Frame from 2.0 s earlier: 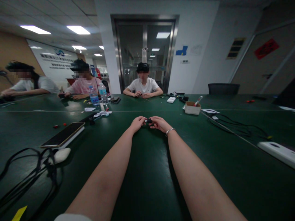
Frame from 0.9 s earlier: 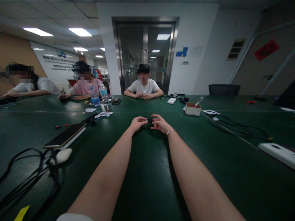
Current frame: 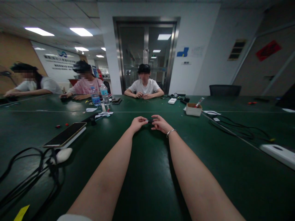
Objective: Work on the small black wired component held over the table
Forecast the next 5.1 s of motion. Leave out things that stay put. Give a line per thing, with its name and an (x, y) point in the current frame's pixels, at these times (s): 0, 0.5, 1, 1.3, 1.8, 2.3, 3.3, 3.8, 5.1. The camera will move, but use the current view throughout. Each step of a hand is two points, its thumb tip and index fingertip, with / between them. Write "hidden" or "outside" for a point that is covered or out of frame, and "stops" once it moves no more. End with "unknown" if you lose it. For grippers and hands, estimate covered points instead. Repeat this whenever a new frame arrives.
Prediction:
left hand: (149, 123)/(147, 120) (149, 122)/(146, 120) (149, 122)/(146, 120) (148, 121)/(146, 120) (148, 121)/(146, 120) (149, 120)/(147, 121) (146, 118)/(145, 125) stops

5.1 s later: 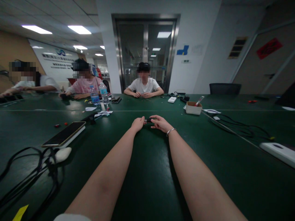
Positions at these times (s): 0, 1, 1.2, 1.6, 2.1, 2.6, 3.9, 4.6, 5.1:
left hand: (144, 116)/(145, 124) (144, 116)/(146, 118) (145, 117)/(146, 117) (145, 117)/(147, 118) (146, 118)/(146, 118) (145, 118)/(147, 118) (146, 119)/(147, 118) (147, 121)/(147, 118) (148, 121)/(147, 118)

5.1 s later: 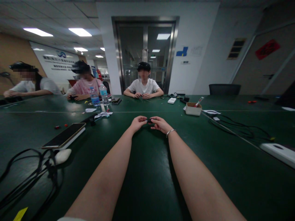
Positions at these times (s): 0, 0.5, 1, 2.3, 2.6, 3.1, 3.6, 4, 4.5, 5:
left hand: (147, 122)/(146, 119) (146, 118)/(145, 124) (146, 118)/(146, 124) (145, 117)/(146, 123) (146, 117)/(146, 123) (146, 117)/(146, 123) (146, 117)/(146, 123) (144, 116)/(146, 122) (147, 119)/(147, 119) (147, 119)/(147, 119)

